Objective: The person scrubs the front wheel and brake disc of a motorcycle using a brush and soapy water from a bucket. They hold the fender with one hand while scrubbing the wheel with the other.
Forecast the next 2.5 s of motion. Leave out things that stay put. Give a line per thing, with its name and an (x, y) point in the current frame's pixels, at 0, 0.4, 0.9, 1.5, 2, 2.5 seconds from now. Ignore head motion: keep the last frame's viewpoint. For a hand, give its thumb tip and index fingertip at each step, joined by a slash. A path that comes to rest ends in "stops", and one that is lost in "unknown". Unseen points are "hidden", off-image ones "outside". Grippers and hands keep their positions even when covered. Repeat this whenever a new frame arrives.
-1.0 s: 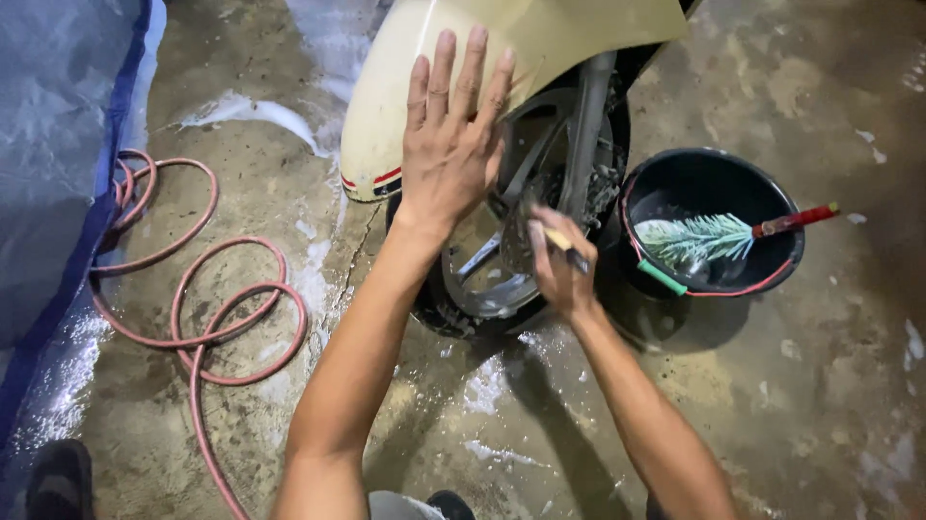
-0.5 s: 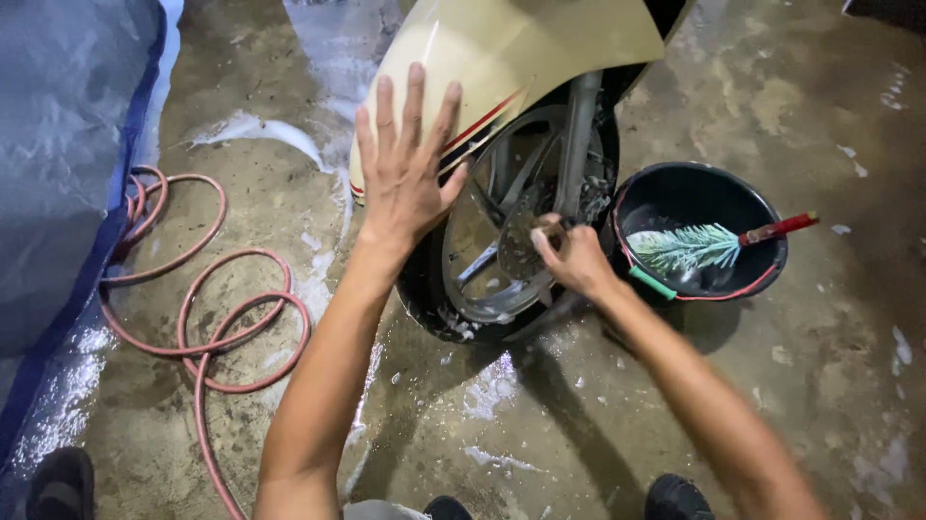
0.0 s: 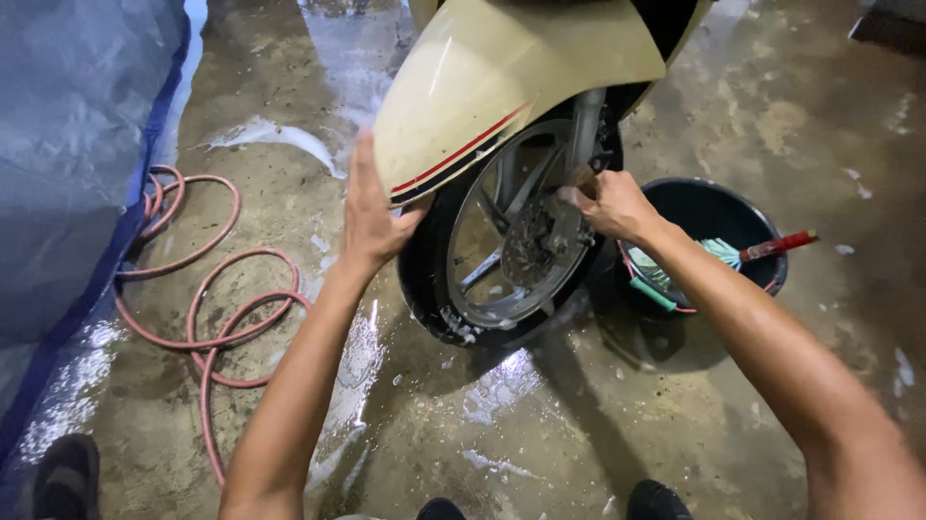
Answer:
small wooden-handled scrub brush: (582, 185) (567, 194) (608, 276) (626, 286) (670, 307) hidden
motorcycle front wheel with cream fender: (506, 228) (505, 226) (505, 232) (532, 246) (602, 250) (601, 230)
black bucket with red and green handle: (700, 248) (700, 248) (700, 248) (705, 247) (758, 267) (767, 287)
left hand: (435, 199)/(371, 127) (424, 210)/(399, 192) (427, 217)/(408, 210) (536, 247)/(498, 267) (633, 264)/(596, 233) (650, 265)/(632, 200)
right hand: (565, 193)/(585, 212) (552, 212)/(563, 208) (600, 262)/(612, 263) (623, 285)/(630, 281) (664, 308)/(674, 300) (686, 346)/(691, 342)

